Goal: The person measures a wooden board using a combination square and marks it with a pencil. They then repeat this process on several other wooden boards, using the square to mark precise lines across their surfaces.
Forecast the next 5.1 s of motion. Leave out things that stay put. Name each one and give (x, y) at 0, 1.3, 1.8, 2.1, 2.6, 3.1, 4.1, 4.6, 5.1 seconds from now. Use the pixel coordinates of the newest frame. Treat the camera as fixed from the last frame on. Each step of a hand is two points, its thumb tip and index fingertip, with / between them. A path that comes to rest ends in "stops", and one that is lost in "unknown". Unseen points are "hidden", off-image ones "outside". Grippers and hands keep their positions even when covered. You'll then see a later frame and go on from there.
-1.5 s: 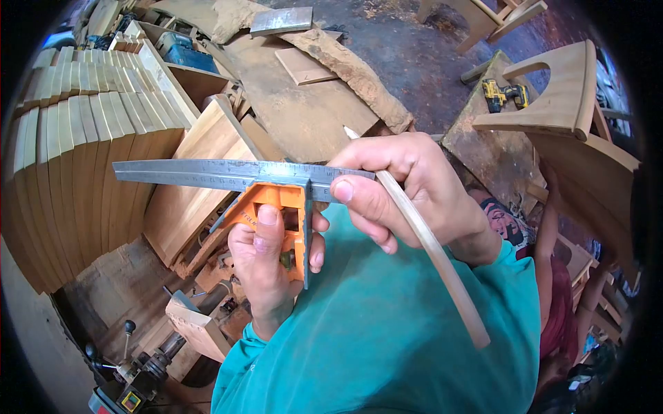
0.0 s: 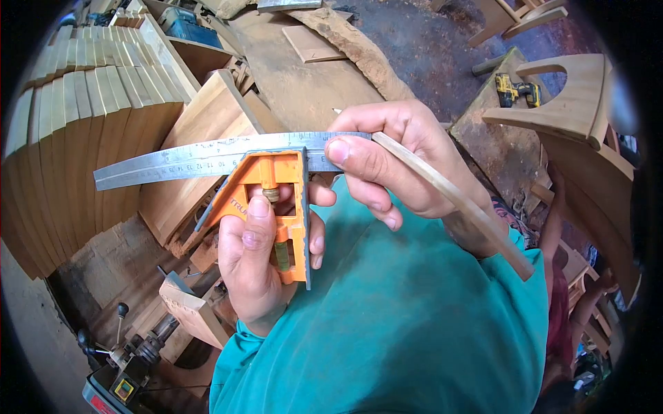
orange combination square with steel ruler: (267, 171) (283, 168) (284, 170) (285, 163) (278, 162) (282, 157) (248, 204) (232, 243) (234, 240)
long wooden pencil: (443, 186) (431, 191) (434, 197) (414, 201) (407, 188) (394, 181) (352, 170) (313, 185) (311, 172)
left hand: (248, 197)/(292, 171) (262, 193)/(305, 173) (262, 192)/(301, 176) (275, 180)/(301, 162) (274, 178)/(294, 175) (264, 171)/(297, 171) (241, 229)/(264, 221) (237, 275)/(248, 252) (235, 270)/(247, 246)
right hand: (333, 143)/(332, 180) (331, 140)/(323, 164) (339, 149)/(337, 180) (337, 148)/(340, 177) (330, 146)/(328, 166) (323, 140)/(326, 163) (275, 173)/(294, 199) (251, 213)/(278, 230) (253, 210)/(275, 227)

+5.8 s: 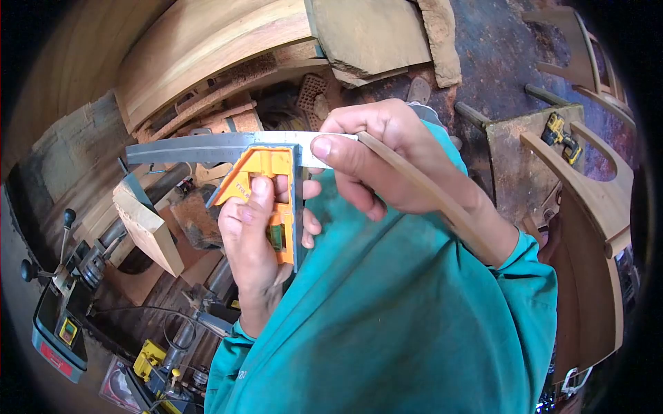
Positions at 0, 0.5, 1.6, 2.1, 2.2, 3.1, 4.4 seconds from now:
orange combination square with steel ruler: (264, 161) (275, 158) (286, 174) (287, 175) (289, 175) (281, 166) (273, 156)
long wooden pencil: (425, 184) (441, 173) (447, 211) (463, 216) (468, 213) (460, 201) (423, 175)
left hand: (252, 175)/(286, 163) (273, 177)/(291, 164) (287, 196)/(308, 187) (280, 199)/(301, 178) (282, 201)/(302, 177) (265, 193)/(296, 168) (273, 175)/(293, 162)
right hand: (318, 142)/(345, 185) (333, 139)/(345, 176) (343, 157)/(342, 180) (352, 158)/(343, 181) (357, 161)/(344, 182) (347, 147)/(333, 171) (337, 136)/(341, 165)

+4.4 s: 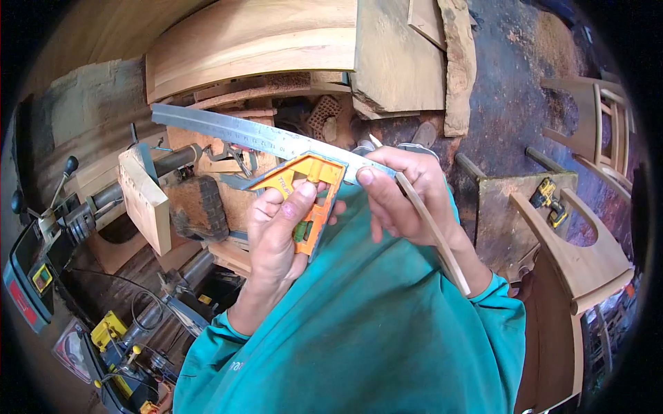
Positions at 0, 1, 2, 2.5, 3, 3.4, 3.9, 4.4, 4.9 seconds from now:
orange combination square with steel ruler: (308, 169) (318, 211) (238, 94) (237, 95) (237, 95) (236, 95) (233, 102) (234, 94) (233, 96)
long wooden pencil: (423, 212) (394, 148) (245, 17) (250, 17) (250, 14) (293, 25) (422, 38) (439, 65) (422, 57)
left hand: (303, 185)/(320, 178) (304, 199)/(281, 169) (225, 82)/(239, 84) (228, 79)/(240, 84) (229, 79)/(239, 85) (230, 79)/(240, 84) (225, 86)/(236, 88) (228, 79)/(238, 82) (227, 81)/(237, 85)
right hand: (366, 167)/(361, 190) (316, 157)/(360, 170) (225, 42)/(227, 44) (226, 41)/(227, 45) (224, 39)/(225, 42) (260, 32)/(254, 31) outside (417, 22)/(402, 23) (397, 19)/(384, 23)

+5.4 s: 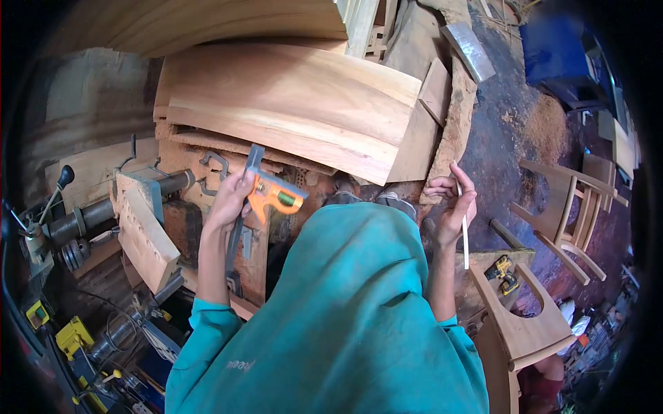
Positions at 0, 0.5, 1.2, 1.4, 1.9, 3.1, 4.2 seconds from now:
orange combination square with steel ruler: (258, 186) (263, 165) (264, 164) (262, 163) (261, 164) (262, 163) (368, 227)
long wooden pencil: (464, 223) (457, 221) (440, 184) (363, 121) (287, 87) (288, 86) (438, 246)
left hand: (251, 166)/(264, 169) (257, 141)/(268, 151) (260, 138)/(270, 151) (259, 138)/(269, 152) (257, 138)/(264, 156) (259, 139)/(267, 154) (380, 233)/(360, 212)
right hand: (474, 192)/(452, 164) (464, 185)/(443, 165) (413, 148)/(399, 137) (317, 124)/(314, 117) (262, 114)/(263, 112) (264, 116)/(268, 112) (396, 224)/(385, 220)

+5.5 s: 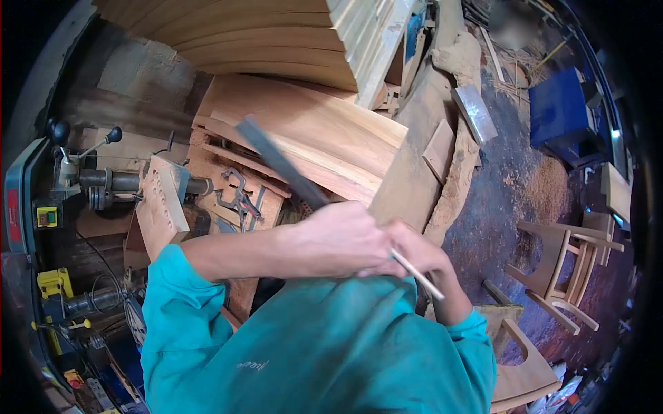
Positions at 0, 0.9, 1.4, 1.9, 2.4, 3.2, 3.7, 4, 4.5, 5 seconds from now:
orange combination square with steel ruler: (314, 197) (416, 192) (394, 155) (406, 196) (417, 214) (445, 235) (458, 269) (477, 284) (426, 244) (416, 226)
long wooden pencil: (410, 269) (447, 229) (430, 180) (432, 229) (429, 245) (428, 281) (424, 303) (444, 316) (404, 289) (390, 273)
wide light wooden board: (309, 135) (306, 155) (306, 181) (304, 196) (273, 200) (329, 194) (355, 218) (379, 233) (358, 162) (359, 152)
left hand: (360, 258)/(357, 242) (288, 179)/(293, 178) (288, 200)/(298, 191) (274, 216)/(284, 200) (253, 248)/(254, 211) (283, 201)/(306, 180) (318, 202)/(341, 193) (364, 214)/(366, 205) (368, 120)/(352, 122) (352, 110)/(349, 101)
right hand: (365, 274)/(368, 250) (431, 191)/(425, 183) (403, 152)/(395, 143) (406, 195)/(408, 188) (415, 217)/(417, 201) (436, 243)/(440, 232) (453, 275)/(464, 259) (472, 290)/(480, 275) (426, 253)/(431, 239) (413, 234)/(417, 219)

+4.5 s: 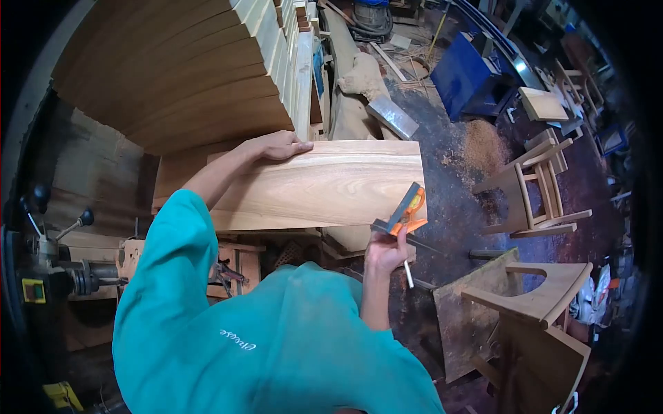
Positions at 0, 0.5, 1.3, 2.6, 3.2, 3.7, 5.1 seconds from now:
orange combination square with steel ruler: (404, 220) (388, 210) (374, 195) (339, 181) (298, 210) (287, 218) (282, 215)
long wooden pencil: (406, 267) (387, 259) (374, 233) (375, 156) (298, 192) (351, 136) (315, 220)
wide light wooden board: (316, 186) (314, 179) (310, 170) (299, 163) (295, 156) stops
left hand: (313, 143)/(299, 153) (297, 142)/(291, 137) (264, 179)/(247, 164) (244, 189)/(240, 177) (282, 213)/(283, 222) (274, 222)/(285, 231) (273, 198)/(281, 201)
right hand: (407, 226)/(405, 215) (389, 217)/(386, 206) (373, 193)/(368, 186) (344, 173)/(345, 169) (285, 204)/(285, 193) (315, 125)/(310, 141) (299, 215)/(291, 205)

